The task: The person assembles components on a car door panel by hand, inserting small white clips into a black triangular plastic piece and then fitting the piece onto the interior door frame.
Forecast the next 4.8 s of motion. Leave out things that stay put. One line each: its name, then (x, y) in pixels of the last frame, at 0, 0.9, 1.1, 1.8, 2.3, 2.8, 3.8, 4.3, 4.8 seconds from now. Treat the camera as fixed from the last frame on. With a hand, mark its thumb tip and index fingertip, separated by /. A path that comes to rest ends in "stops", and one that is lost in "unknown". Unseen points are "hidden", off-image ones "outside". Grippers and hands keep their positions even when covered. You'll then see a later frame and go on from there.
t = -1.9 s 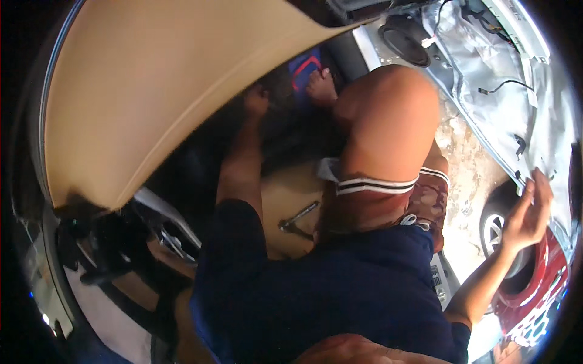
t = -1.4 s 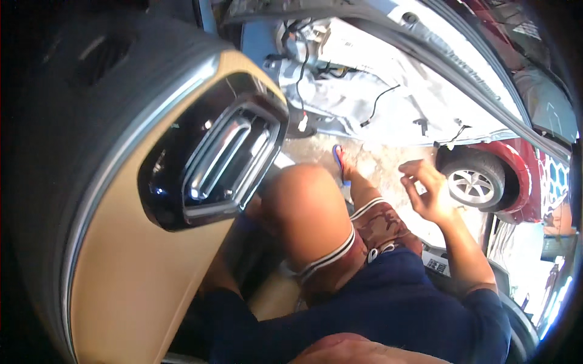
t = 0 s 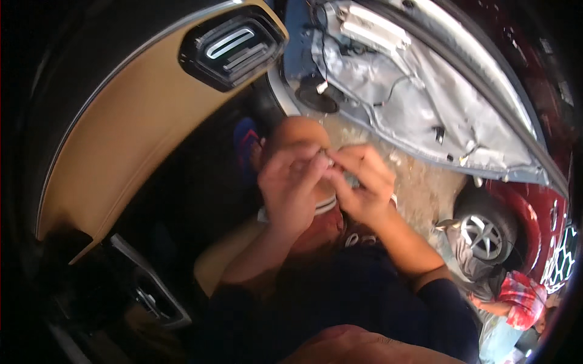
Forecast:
black triangular piece with long seal strip: (428, 38) (428, 38) (428, 38) (428, 38) (428, 38) outside outside stops
small white clip: (331, 162) (416, 172) (425, 178) (432, 180) (447, 121) outside outside outside outside
small white clip: (323, 154) (407, 172) (416, 178) (432, 185) hidden hidden hidden hidden hidden
left hand: (318, 164)/(312, 152) (400, 182)/(405, 162) (410, 189)/(416, 172) (421, 191)/(432, 175) (340, 62)/(343, 63) outside/(327, 3) (328, 12)/(324, 11) (318, 4)/(307, 0) (323, 3)/(312, 2)
right hand: (327, 170)/(330, 152) (418, 182)/(414, 161) (425, 187)/(425, 166) (433, 187)/(428, 170) (446, 131)/(446, 115) outside (342, 2)/outside outside outside

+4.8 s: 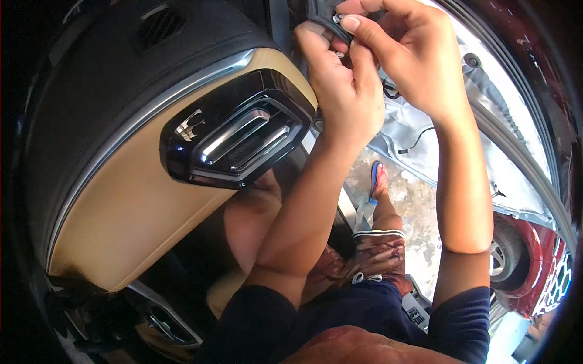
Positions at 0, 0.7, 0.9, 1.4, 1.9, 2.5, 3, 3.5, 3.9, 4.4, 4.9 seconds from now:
black triangular piece with long seal strip: (324, 13) (323, 7) (323, 6) (310, 18) (301, 21) (325, 22) (313, 20) (325, 19) (325, 20) (318, 17) (316, 18)
small white clip: (338, 17) (338, 14) hidden hidden hidden hidden (346, 16) (347, 21) (351, 13) (339, 15) hidden
left hand: (359, 38)/(343, 35) (383, 55)/(343, 34) (389, 61)/(339, 29) (360, 45)/(337, 42) (352, 49)/(330, 41) (355, 50)/(328, 39) (348, 34)/(326, 13) (354, 36)/(328, 34) (346, 36)/(324, 9) (349, 38)/(340, 15) (353, 36)/(341, 9)
right hand: (356, 19)/(353, 22) (351, 24)/(368, 17) (352, 31)/(373, 18) (356, 30)/(347, 8) (349, 35)/(351, 24) (357, 15)/(371, 13) (369, 19)/(376, 17) (372, 22)/(379, 25) (369, 19)/(372, 20) (361, 18)/(369, 13) (370, 32)/(367, 11)

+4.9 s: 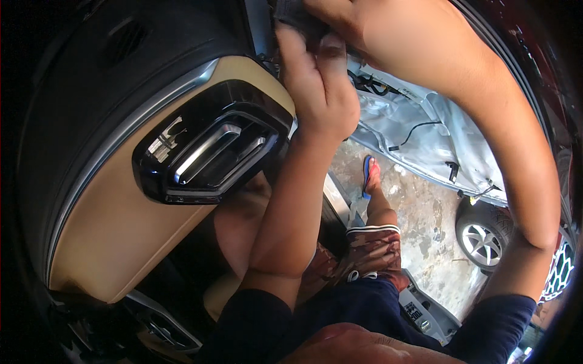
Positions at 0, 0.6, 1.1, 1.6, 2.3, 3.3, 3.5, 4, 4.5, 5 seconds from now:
black triangular piece with long seal strip: (296, 15) (302, 14) (292, 15) (283, 17) (286, 10) (295, 18) (312, 25) (318, 19) (319, 11) (312, 5)
small white clip: hidden hidden hidden hidden (313, 17) (333, 18) (345, 151) (472, 344) outside (417, 215)
small white clip: hidden hidden hidden hidden hidden hidden hidden (337, 92) (342, 114) (345, 135)
left hand: (334, 32)/(322, 4) (332, 33)/(319, 1) (316, 39)/(304, 2) (308, 40)/(310, 15) (311, 39)/(312, 7) (303, 39)/(308, 27) (293, 47)/(309, 54) (318, 46)/(331, 61) (338, 41)/(336, 43) (351, 117)/(358, 108)
right hand: (353, 27)/(349, 4) (346, 34)/(337, 14) (343, 38)/(337, 13) (339, 41)/(335, 9) (348, 24)/(350, 27) (361, 31)/(363, 35) (368, 138)/(373, 133) (480, 321)/(447, 323) outside (424, 222)/(416, 211)

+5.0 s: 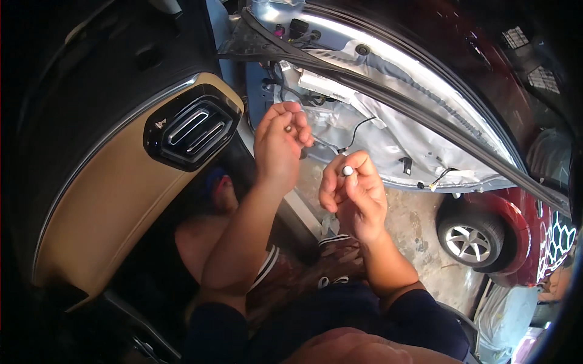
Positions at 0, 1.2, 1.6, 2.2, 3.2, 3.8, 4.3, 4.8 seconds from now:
black triangular piece with long seal strip: (255, 45) (255, 45) (255, 45) (255, 45) (255, 45) (274, 41) (275, 35) (281, 37)
small white clip: (347, 170) hidden hidden hidden (396, 181) (350, 67) (331, 44) (312, 46)
left hand: (290, 114)/(295, 108) (467, 314)/(519, 246) unknown
right hand: (354, 174)/(347, 169) (397, 191)/(384, 194) (414, 198)/(398, 201) (410, 212)/(398, 210) (400, 188)/(399, 177) (354, 72)/(355, 66) (334, 50)/(336, 44) (315, 50)/(319, 47)

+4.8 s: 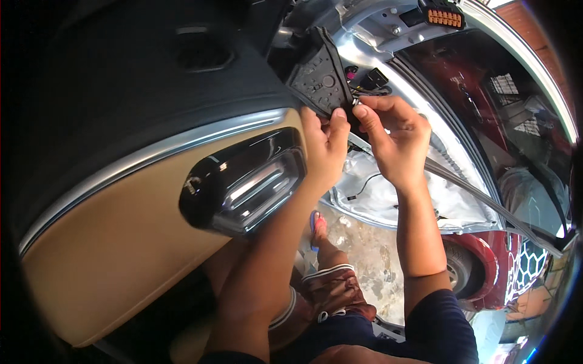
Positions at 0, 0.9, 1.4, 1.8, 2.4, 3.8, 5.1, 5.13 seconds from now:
black triangular piece with long seal strip: (323, 80) (322, 85) (321, 85) (321, 87) (313, 87) (304, 87) (311, 91) (311, 90)
small white clip: (356, 103) (353, 110) (350, 107) (343, 103) hidden hidden (341, 116) (338, 115)
left hand: (341, 113)/(331, 98) (333, 116)/(339, 122) (336, 119)/(335, 112) (333, 120)/(332, 109) (327, 122)/(322, 102) (319, 123)/(310, 106) (323, 121)/(327, 116) (324, 120)/(329, 115)
right hand: (359, 108)/(361, 105) (358, 112)/(360, 107) (352, 113)/(357, 108) (351, 114)/(358, 110) (349, 123)/(352, 114) (337, 116)/(343, 112) (352, 116)/(354, 113) (351, 118)/(353, 114)

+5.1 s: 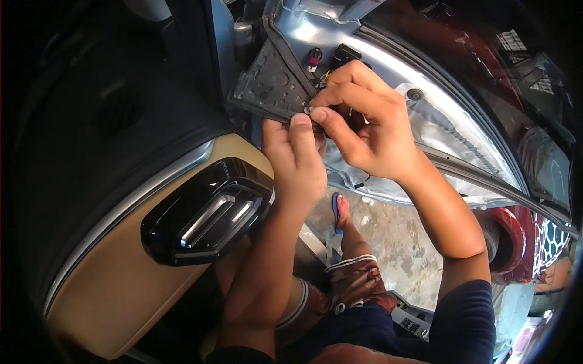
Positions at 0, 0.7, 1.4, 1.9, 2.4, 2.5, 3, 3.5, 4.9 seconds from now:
small white clip: (308, 109) hidden hidden hidden hidden hidden (299, 103) hidden (300, 99)
left hand: (300, 115)/(306, 107) (300, 119)/(289, 100) (299, 121)/(293, 109) (297, 116)/(294, 93) (289, 118)/(284, 97) (289, 120)/(287, 99) (297, 121)/(294, 104) (293, 117)/(285, 98) (285, 111)/(301, 106)
right hand: (325, 109)/(327, 103) (317, 109)/(324, 98) (321, 124)/(316, 104) (318, 108)/(319, 97) (306, 109)/(314, 104) (305, 109)/(314, 103) (314, 112)/(316, 107) (312, 104)/(324, 100) (316, 102)/(319, 83)

